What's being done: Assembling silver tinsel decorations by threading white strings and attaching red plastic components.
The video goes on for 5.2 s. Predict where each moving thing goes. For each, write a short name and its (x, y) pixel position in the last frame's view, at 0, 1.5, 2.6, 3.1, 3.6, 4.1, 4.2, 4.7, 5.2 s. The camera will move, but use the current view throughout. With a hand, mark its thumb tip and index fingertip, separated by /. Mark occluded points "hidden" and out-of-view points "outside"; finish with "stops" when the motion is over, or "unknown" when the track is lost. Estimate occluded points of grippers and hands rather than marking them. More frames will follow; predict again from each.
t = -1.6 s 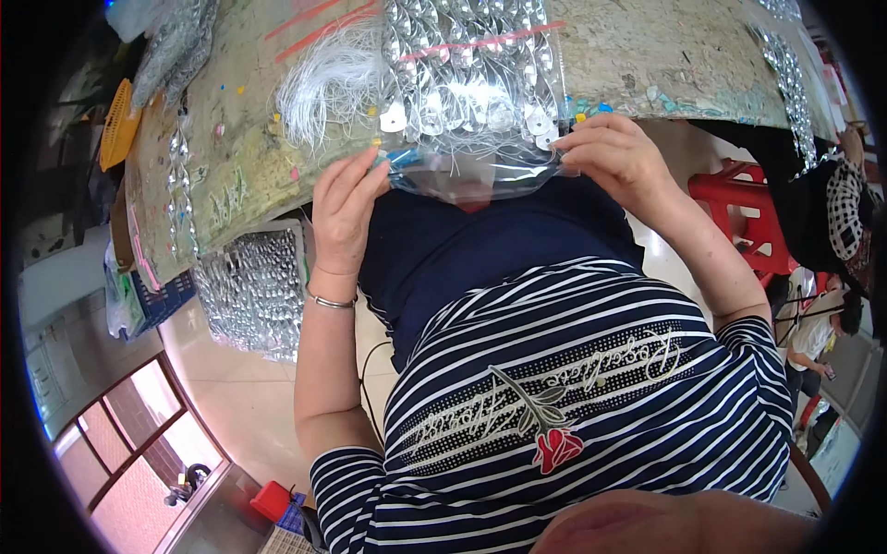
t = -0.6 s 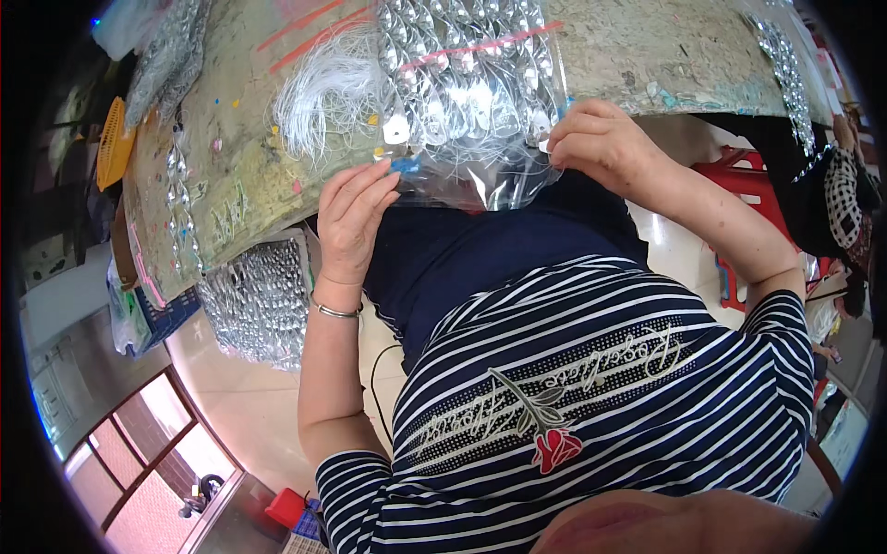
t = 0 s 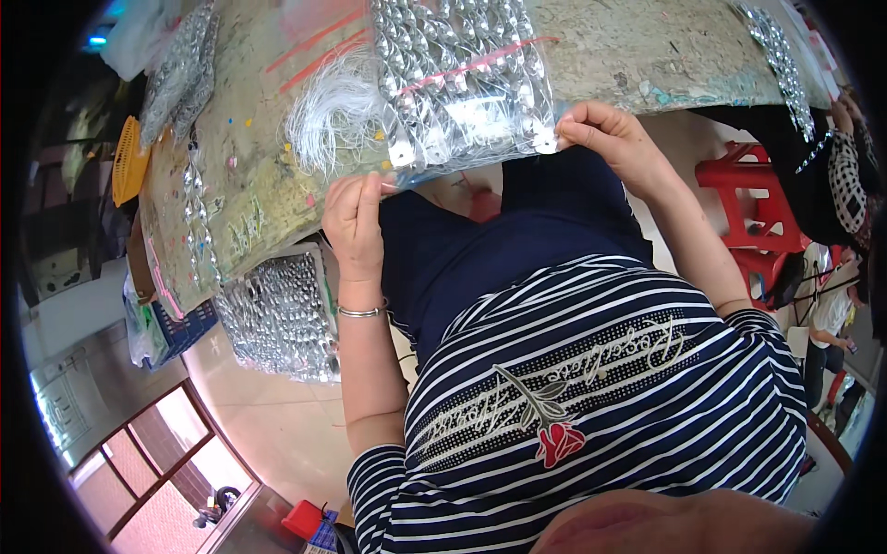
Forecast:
clear zip bag of silver spirals: (463, 80) (458, 80) (472, 69) (459, 46) (298, 38) (139, 101) (172, 84) (177, 74) (177, 74)
left hand: (375, 178)/(387, 187) (411, 149)/(395, 163) (430, 142)/(439, 159) (419, 141)/(435, 147) (225, 179)/(257, 142) (281, 303)/(290, 282) (320, 318)/(329, 299) (305, 302)/(300, 295) (224, 233)/(186, 243)
right hand: (564, 131)/(558, 137) (560, 123)/(565, 125) (571, 100)/(550, 114) (592, 74)/(555, 81) (374, 1)/(365, 23) (123, 45)/(117, 59) (152, 45)/(149, 54) (187, 29)/(215, 27) (492, 62)/(488, 69)

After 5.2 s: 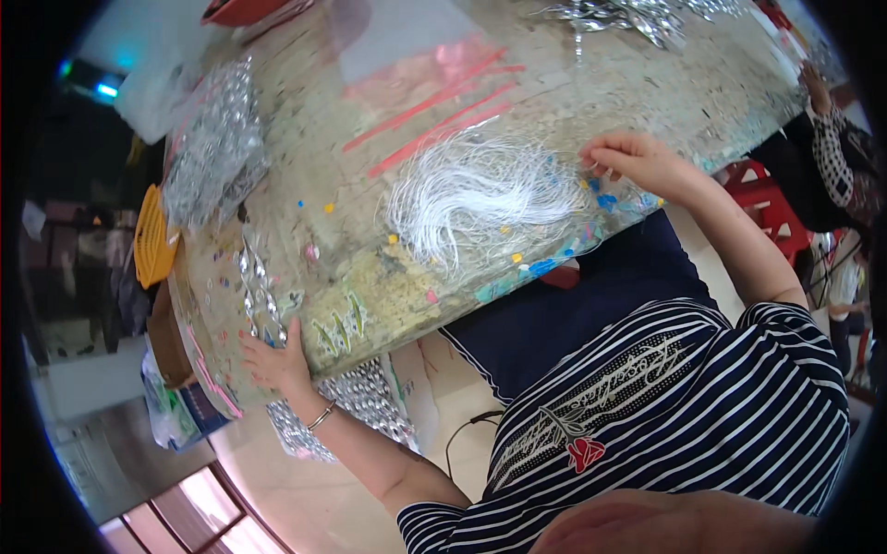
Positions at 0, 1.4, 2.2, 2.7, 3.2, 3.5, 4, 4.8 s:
bunch of silver spirals: hidden (602, 6) (600, 62) (605, 88) (587, 87) (605, 90) (606, 92) (613, 115)
pair of silver spiral strips: (259, 294) (318, 282) stops
left hand: (289, 325)/(243, 335) (412, 347)/(394, 334) (490, 328)/(488, 316) (508, 331)/(509, 319) (515, 333)/(515, 321) (523, 332)/(523, 319) (529, 330)/(531, 318) (544, 330)/(542, 318)
right hand: (595, 153)/(585, 157) (621, 25)/(629, 5) (615, 98)/(616, 79) (632, 89)/(625, 79) (597, 74)/(589, 58) (602, 60)/(597, 48) (596, 74)/(593, 59) (592, 77)/(587, 72)

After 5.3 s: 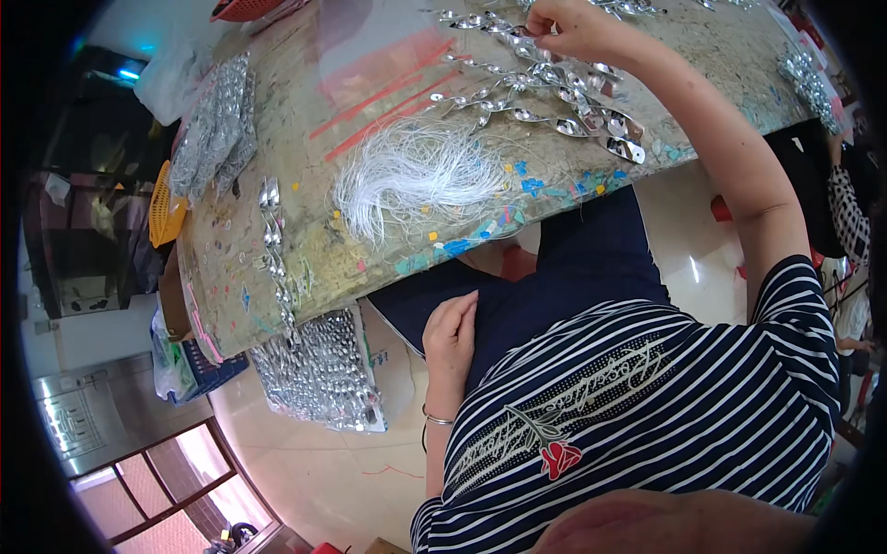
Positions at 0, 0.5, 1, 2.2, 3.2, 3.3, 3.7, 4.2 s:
silver spiral strip: (502, 28) (453, 68) (440, 249) (453, 275) (455, 253) (455, 252) (458, 256) (478, 263)
left hand: (473, 307)/(473, 295) (442, 272)/(443, 233) (292, 284)/(287, 252) (482, 269)/(465, 239) (459, 268)/(451, 242) (458, 268)/(450, 241) (463, 272)/(452, 242) (477, 277)/(468, 241)
right hand: (536, 40)/(541, 36) (551, 38)/(540, 32) (579, 214)/(559, 187) (504, 250)/(504, 250) (497, 240)/(500, 236) stops

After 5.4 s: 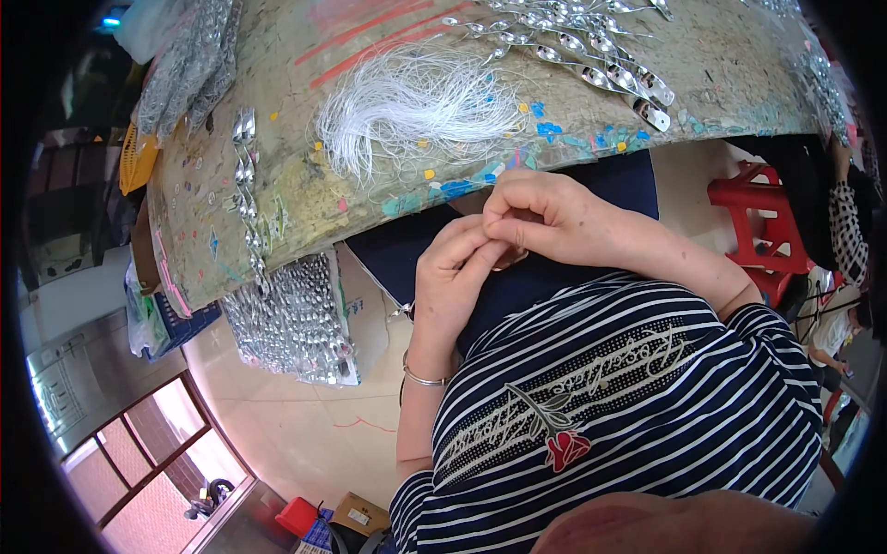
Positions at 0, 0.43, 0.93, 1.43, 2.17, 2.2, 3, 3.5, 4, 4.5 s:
silver spiral strip: (502, 259) (487, 288) (449, 310) (404, 336) (401, 328) (401, 329) (378, 338) (403, 368) (435, 403) (399, 407)
white string: hidden (521, 261) (513, 207) (504, 198) (494, 218) (493, 219) (501, 208) (506, 201) (496, 241) (485, 281)
left hand: (499, 246)/(505, 227) (493, 265)/(501, 264) (470, 238)/(478, 230) (486, 229)/(493, 221) (497, 231)/(505, 219) (498, 231)/(506, 220) (481, 224)/(489, 214) (491, 217)/(499, 211) (512, 269)/(515, 261) (481, 297)/(484, 288)
right hand: (496, 228)/(499, 224) (544, 242)/(540, 232) (559, 183)/(559, 182) (524, 178)/(525, 176) (507, 211)/(500, 209) (505, 214)/(498, 211) (495, 213)/(497, 212) (527, 190)/(508, 190) (536, 255)/(515, 247) (501, 270)/(500, 262)

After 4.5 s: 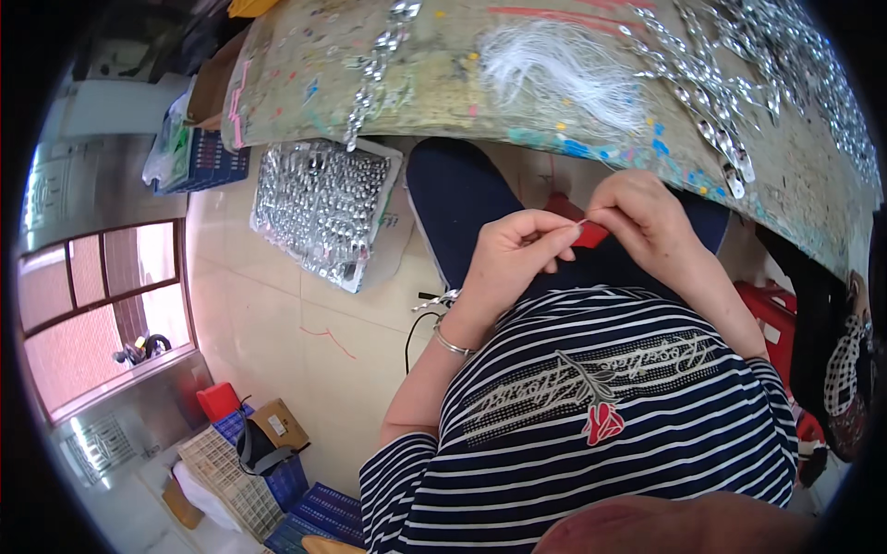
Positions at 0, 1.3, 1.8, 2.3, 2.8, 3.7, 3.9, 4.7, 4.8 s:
silver spiral strip: (443, 299) (473, 260) (460, 269) (455, 260) (492, 254) (490, 248) (487, 245) (478, 247) (479, 246)
white string: (581, 222) (594, 195) (567, 192) (577, 197) (606, 194) (591, 181) (588, 182) stops
left hand: (569, 233)/(572, 229) (584, 204)/(595, 206) (552, 202)/(562, 202) (571, 207)/(574, 206) (599, 201)/(599, 204) (586, 198)/(588, 192) (583, 197)/(584, 193) (575, 193)/(578, 190) (575, 194)/(578, 189)
right hand: (600, 218)/(604, 211) (608, 209)/(606, 208) (574, 212)/(565, 208) (595, 204)/(596, 201) (612, 186)/(609, 187) (609, 195)/(610, 180) (603, 193)/(609, 183) (595, 187)/(591, 186) (593, 192)/(589, 187)

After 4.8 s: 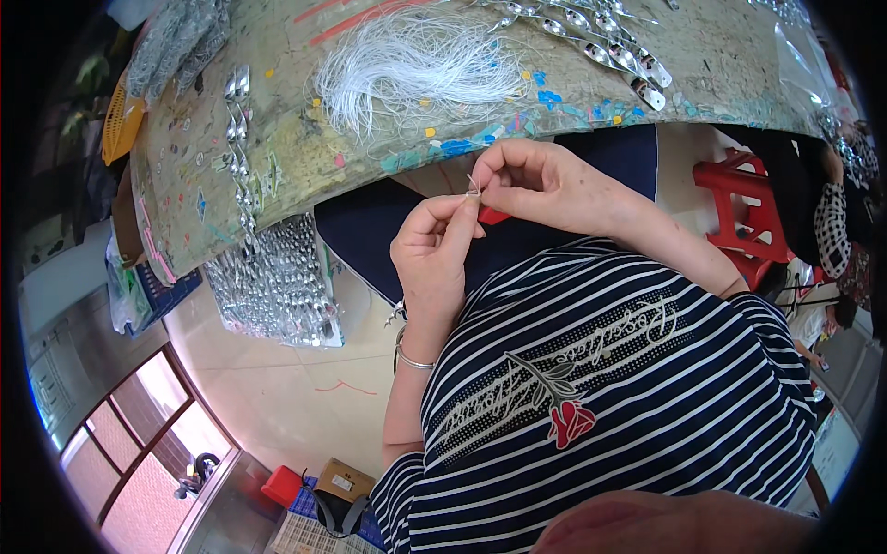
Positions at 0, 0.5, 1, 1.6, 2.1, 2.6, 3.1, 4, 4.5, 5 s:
silver spiral strip: (398, 310) (397, 313) (396, 315) (398, 316) (389, 326) (392, 315) (404, 247) (255, 154) (264, 171) (264, 171)
white string: (473, 191) (478, 201) (480, 200) (485, 202) (496, 217) (533, 206) (484, 160) hidden hidden hidden
silver spiral strip: hidden hidden hidden hidden (566, 34) (566, 34) (566, 34) (571, 33) (391, 110) (406, 260)
left hand: (469, 207)/(471, 198) (476, 213)/(478, 204) (472, 212)/(473, 201) (475, 211)/(477, 203) (489, 224)/(491, 222) (500, 250)/(505, 242) (401, 260)/(405, 256) (268, 176)/(241, 161) (425, 159)/(407, 122) (504, 225)/(503, 200)
right hand: (486, 198)/(481, 191) (481, 198)/(482, 199) (488, 191)/(483, 199) (487, 189)/(483, 199) (491, 191)/(499, 209) (555, 136)/(564, 156) (553, 97)/(543, 113) (605, 62)/(605, 54) (520, 152)/(521, 155) (538, 123)/(528, 125)

